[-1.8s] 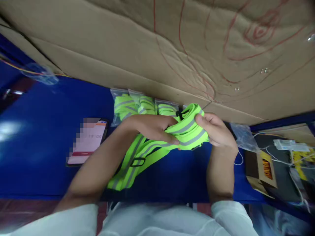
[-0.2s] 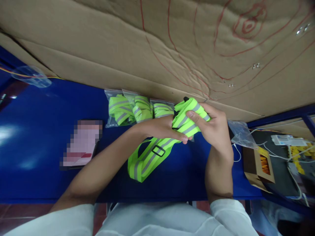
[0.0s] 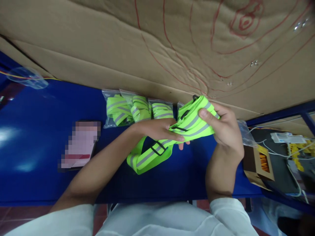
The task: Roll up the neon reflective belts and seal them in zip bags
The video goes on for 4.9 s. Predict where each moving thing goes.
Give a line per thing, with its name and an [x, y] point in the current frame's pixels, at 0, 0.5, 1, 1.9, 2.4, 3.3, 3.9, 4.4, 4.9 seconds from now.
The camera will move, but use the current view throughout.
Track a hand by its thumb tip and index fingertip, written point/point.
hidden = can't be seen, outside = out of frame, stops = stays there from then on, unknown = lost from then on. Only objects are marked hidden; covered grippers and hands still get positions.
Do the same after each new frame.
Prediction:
neon yellow reflective belt: [188, 125] [178, 125] [174, 126] [175, 125] [177, 126] [182, 125] [190, 120] [178, 122] [170, 126]
left hand: [186, 143]/[184, 148] [184, 138]/[180, 146] [182, 141]/[184, 145] [181, 138]/[167, 137] [178, 133]/[159, 133] [181, 140]/[183, 132] [185, 140]/[191, 131] [179, 137]/[179, 131] [177, 137]/[176, 131]
right hand: [198, 112]/[194, 112] [186, 113]/[181, 106] [173, 123]/[175, 113] [180, 126]/[179, 107] [181, 123]/[177, 110] [189, 111]/[186, 109] [199, 106]/[197, 107] [188, 104]/[183, 96] [162, 134]/[168, 105]

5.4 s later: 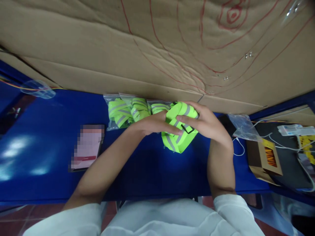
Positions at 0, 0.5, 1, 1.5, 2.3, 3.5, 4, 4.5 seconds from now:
neon yellow reflective belt: [180, 126] [184, 128] [187, 116] [198, 104] [193, 107] [187, 98] [185, 97] [181, 95]
left hand: [185, 134]/[187, 124] [186, 145]/[187, 133] [179, 130]/[179, 129] [181, 112]/[170, 97] [191, 126]/[177, 80] [177, 120]/[177, 126] [175, 118]/[175, 121] [173, 111]/[169, 117]
right hand: [176, 117]/[176, 106] [192, 122]/[181, 112] [199, 101]/[187, 106] [206, 91]/[197, 91] [201, 95]/[191, 93] [197, 89]/[190, 90] [193, 90]/[185, 88] [188, 94]/[181, 89]

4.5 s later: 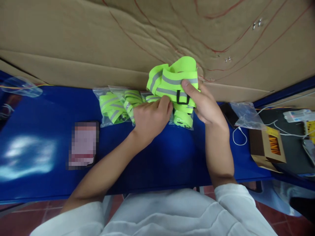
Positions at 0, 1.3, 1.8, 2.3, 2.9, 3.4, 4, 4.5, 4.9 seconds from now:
neon yellow reflective belt: [175, 82] [174, 113] [175, 115] [173, 116] [173, 113] [179, 111] [181, 109] [176, 111] [175, 111]
left hand: [168, 102]/[164, 109] [167, 103]/[161, 102] [165, 108]/[163, 111] [163, 104]/[157, 115] [174, 118]/[161, 121] [177, 132]/[179, 118] [174, 125]/[173, 118] [176, 100]/[169, 96] [174, 99]/[169, 93]
right hand: [182, 80]/[174, 74] [174, 108]/[171, 101] [171, 112]/[170, 98] [169, 107]/[168, 98] [172, 102]/[172, 99] [177, 98]/[176, 97] [183, 95]/[180, 95] [177, 99]/[175, 98] [174, 93]/[175, 98]

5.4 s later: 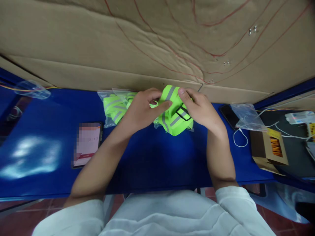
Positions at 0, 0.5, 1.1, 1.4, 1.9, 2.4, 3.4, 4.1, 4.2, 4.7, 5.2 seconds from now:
neon yellow reflective belt: [175, 111] [176, 111] [177, 113] [178, 112] [184, 109] [185, 113] [175, 111] [175, 112] [176, 111] [179, 113] [179, 117]
left hand: [174, 105]/[170, 107] [171, 106]/[169, 104] [174, 111]/[166, 97] [180, 121]/[174, 96] [185, 130]/[188, 117] [184, 131]/[182, 127] [179, 128]/[179, 123] [172, 93]/[178, 87] [171, 93]/[178, 85] [174, 103]/[176, 85] [181, 120]/[176, 102]
right hand: [176, 90]/[177, 102] [176, 97]/[175, 95] [174, 103]/[174, 101] [177, 100]/[177, 105] [183, 95]/[182, 102] [183, 96]/[182, 106] [173, 103]/[171, 97] [165, 104]/[168, 93] [166, 104]/[169, 89] [181, 87]/[172, 85] [181, 91]/[172, 90]

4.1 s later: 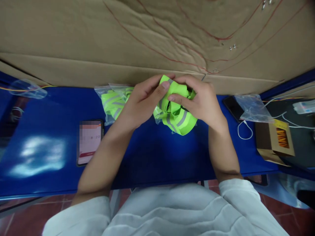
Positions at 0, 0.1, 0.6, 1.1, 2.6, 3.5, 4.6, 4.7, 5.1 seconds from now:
neon yellow reflective belt: [177, 106] [178, 105] [181, 107] [181, 111] [170, 135] [164, 130] [166, 140] [165, 140] [162, 145]
left hand: [173, 85]/[179, 78] [172, 84]/[179, 76] [175, 96]/[177, 76] [183, 114]/[178, 95] [168, 137]/[166, 120] [161, 127]/[156, 116] [166, 139]/[161, 125] [157, 132]/[157, 125] [139, 123]/[150, 124]
right hand: [166, 98]/[169, 85] [167, 98]/[169, 81] [183, 77]/[172, 76] [182, 81]/[172, 81] [181, 129]/[181, 129] [168, 142]/[172, 127] [164, 139]/[167, 122] [162, 142]/[167, 125] [158, 149]/[165, 129]

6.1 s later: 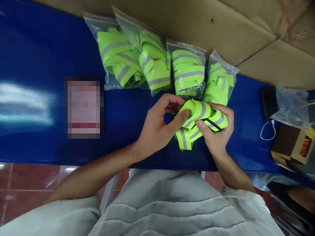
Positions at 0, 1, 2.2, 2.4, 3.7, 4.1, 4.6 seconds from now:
neon yellow reflective belt: [197, 122] [194, 123] [198, 125] [200, 124] [201, 131] [199, 134] [196, 133]
left hand: [191, 110]/[186, 105] [191, 111]/[184, 104] [184, 115]/[198, 103] [187, 118]/[201, 104] [190, 120]/[198, 119] [204, 141]/[208, 107] [204, 142]/[200, 111]
right hand: [197, 120]/[209, 107] [190, 124]/[203, 108] [193, 132]/[203, 102] [194, 132]/[203, 103] [193, 124]/[197, 109] [193, 128]/[194, 110] [184, 127]/[197, 100]

